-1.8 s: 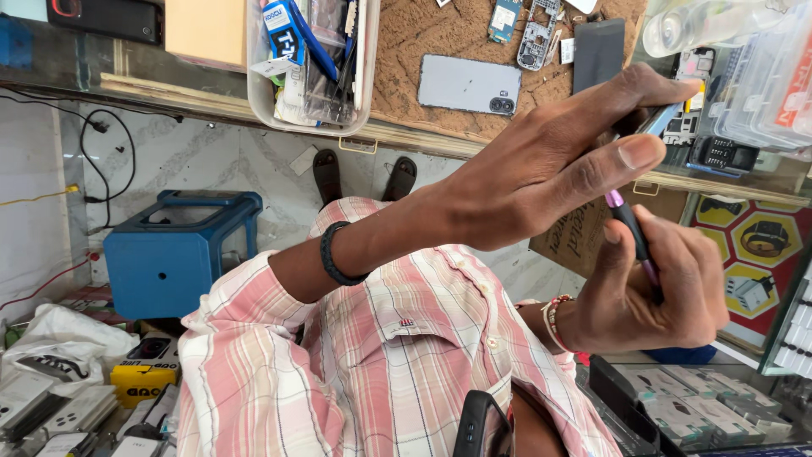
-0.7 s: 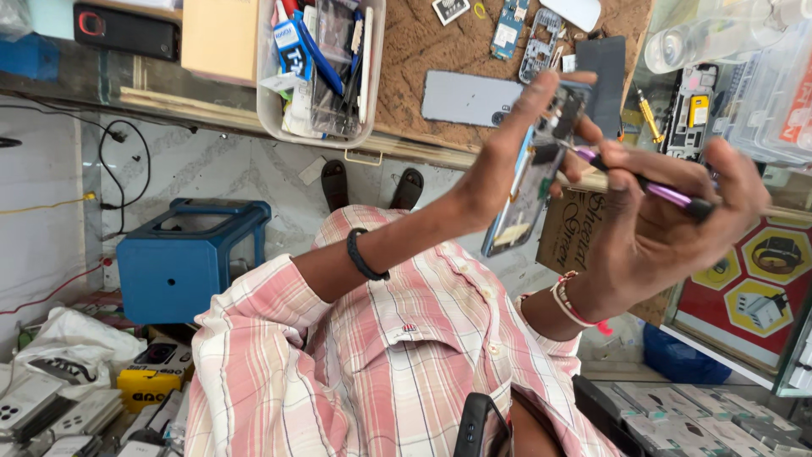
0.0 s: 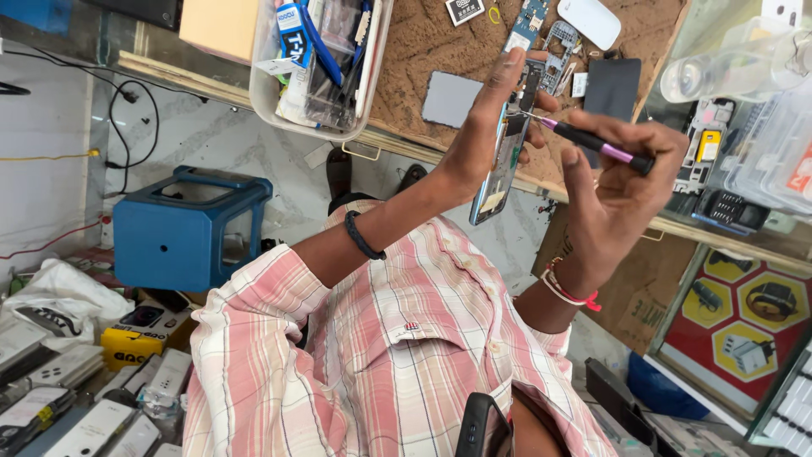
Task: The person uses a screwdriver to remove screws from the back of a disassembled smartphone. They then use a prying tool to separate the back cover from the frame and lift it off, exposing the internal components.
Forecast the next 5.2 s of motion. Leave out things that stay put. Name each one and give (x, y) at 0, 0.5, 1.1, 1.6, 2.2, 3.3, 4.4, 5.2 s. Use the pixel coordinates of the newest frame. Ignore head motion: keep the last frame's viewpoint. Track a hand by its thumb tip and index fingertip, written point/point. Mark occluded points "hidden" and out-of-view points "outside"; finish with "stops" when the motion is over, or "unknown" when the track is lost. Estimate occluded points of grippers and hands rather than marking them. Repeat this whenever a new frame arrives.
opened blue smartphone with exposed internals: (507, 142) (510, 123) (498, 122) (500, 122) (487, 130) (479, 137) (434, 96) (445, 104)
purple and black screwdriver: (593, 141) (596, 110) (577, 103) (588, 114) (581, 101) (508, 141) (498, 123) (499, 132)
left hand: (505, 57)/(546, 57) (508, 36)/(537, 35) (496, 45)/(517, 36) (509, 52)/(518, 39) (494, 59)/(509, 57) (503, 97)/(507, 51) (423, 22)/(457, 22) (425, 36)/(486, 25)
right hand: (569, 135)/(631, 126) (578, 104)/(628, 96) (560, 102)/(610, 94) (563, 117)/(615, 104) (589, 99)/(616, 91) (493, 111)/(506, 110) (488, 84)/(489, 86) (482, 85)/(487, 84)

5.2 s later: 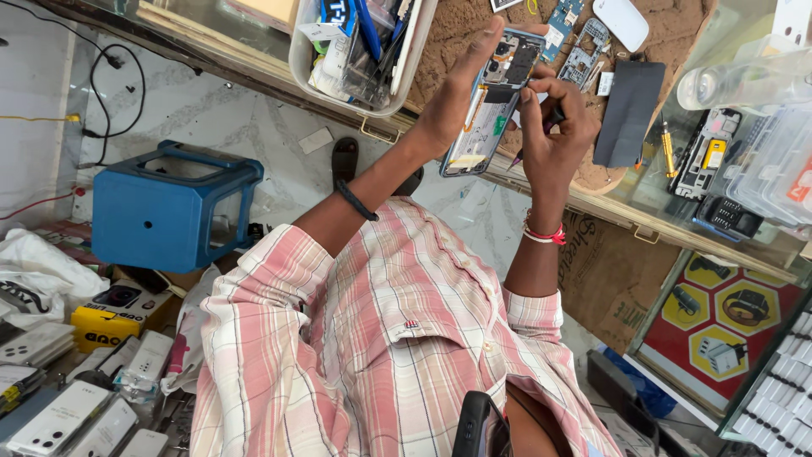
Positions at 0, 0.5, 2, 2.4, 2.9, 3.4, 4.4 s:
opened blue smartphone with exposed internals: (491, 103) (519, 119) (507, 109) (508, 109) (506, 108) (505, 97) hidden
purple and black screwdriver: (539, 135) (554, 132) (591, 124) (590, 123) (589, 123) (582, 107) (569, 99)
left hand: (483, 32)/(541, 28) (538, 66)/(565, 48) (489, 33)/(550, 28) (493, 36)/(549, 26) (497, 32)/(552, 30) (519, 36)/(551, 16) (547, 50)/(549, 18)
right hand: (527, 87)/(533, 86) (545, 96)/(551, 97) (606, 125)/(629, 123) (606, 126)/(629, 124) (604, 122)/(629, 118) (574, 106)/(611, 108) (575, 106)/(572, 91)

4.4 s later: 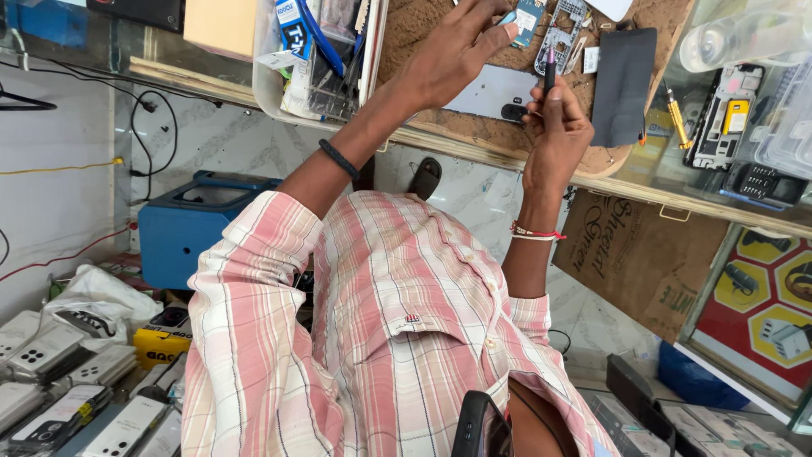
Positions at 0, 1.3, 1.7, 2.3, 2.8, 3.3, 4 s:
opened blue smartphone with exposed internals: hidden (464, 74) (473, 95) (474, 111) (468, 84) (478, 78) (486, 83)
purple and black screwdriver: (549, 79) (585, 82) (571, 96) (591, 107) (576, 109) (539, 163) (519, 167)
left hand: (510, 34)/(513, 1) (449, 7)/(507, 29) (444, 21)/(518, 49) (450, 37)/(521, 71) (423, 22)/(498, 30) (428, 18)/(500, 19) (448, 27)/(512, 30)
right hand: (556, 86)/(552, 70) (567, 88)/(558, 89) (553, 89)/(548, 96) (581, 103)/(582, 112) (573, 119)/(576, 98) (535, 157)/(569, 148) (516, 163)/(555, 162)

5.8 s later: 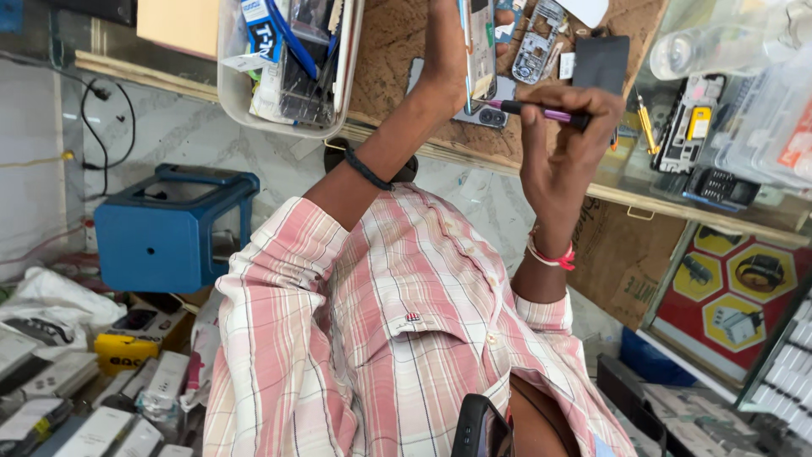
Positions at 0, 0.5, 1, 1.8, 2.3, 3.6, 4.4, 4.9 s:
opened blue smartphone with exposed internals: (480, 43) (472, 38) (472, 36) (472, 36) (472, 36) (482, 29) stops
purple and black screwdriver: (535, 110) (523, 106) (521, 105) (524, 114) (519, 115) (531, 107) stops
right hand: (524, 111)/(563, 100) (512, 109)/(551, 98) (516, 107)/(550, 100) (519, 107)/(552, 106) (514, 108)/(546, 106) (520, 106)/(558, 97) stops

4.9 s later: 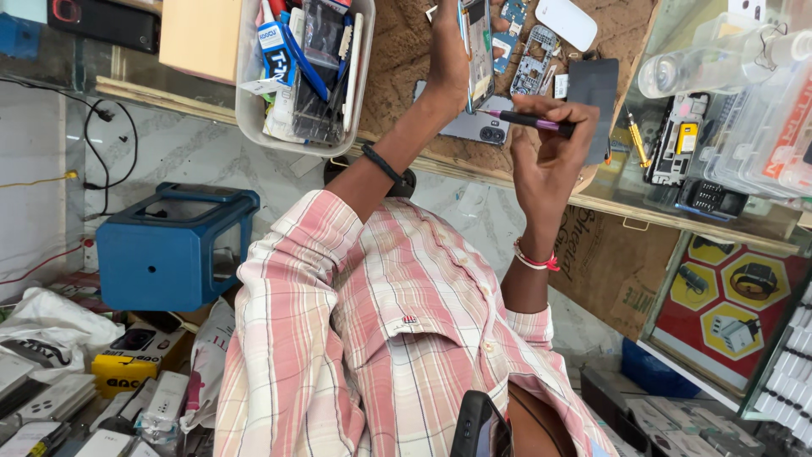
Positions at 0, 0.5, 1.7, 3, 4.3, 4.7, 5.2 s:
opened blue smartphone with exposed internals: (478, 46) (480, 46) (456, 41) (474, 43) (436, 49) (424, 63) (418, 84)
purple and black screwdriver: (525, 119) (532, 121) (494, 106) (483, 112) (555, 89) (545, 99) (545, 99)
black smartphone: (481, 428) (481, 428) (481, 428) (481, 428) (481, 428) (451, 421) (629, 65)
left hand: outside outside outside outside/(482, 3) (404, 5)/(450, 11) (383, 9)/(435, 21) (377, 42)/(442, 47)
right hand: (516, 117)/(550, 108) (527, 110)/(559, 108) (477, 93)/(479, 100) (474, 99)/(478, 102) (514, 131)/(505, 129) (488, 416)/(443, 421) (648, 89)/(637, 90)

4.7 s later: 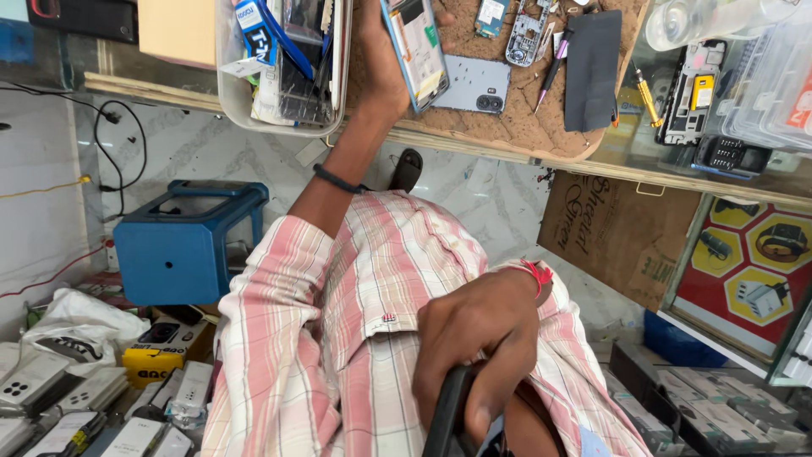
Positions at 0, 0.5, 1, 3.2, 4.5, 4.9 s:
opened blue smartphone with exposed internals: (415, 43) (407, 67) (382, 95) (392, 153) (396, 73) (392, 74)
purple and black screwdriver: (551, 72) (551, 72) (551, 72) (551, 72) (481, 124) (482, 122)
black smartphone: (462, 416) (640, 22) (633, 17) (591, 73) stops
left hand: outside (359, 26)/(430, 24) (329, 57)/(396, 47) (379, 111)/(424, 125) (341, 41)/(407, 27) (336, 49)/(400, 28)
right hand: (495, 416)/(451, 420) (663, 47)/(651, 49) (634, 46)/(651, 47) outside (465, 118)/(496, 102) (466, 119)/(494, 107)

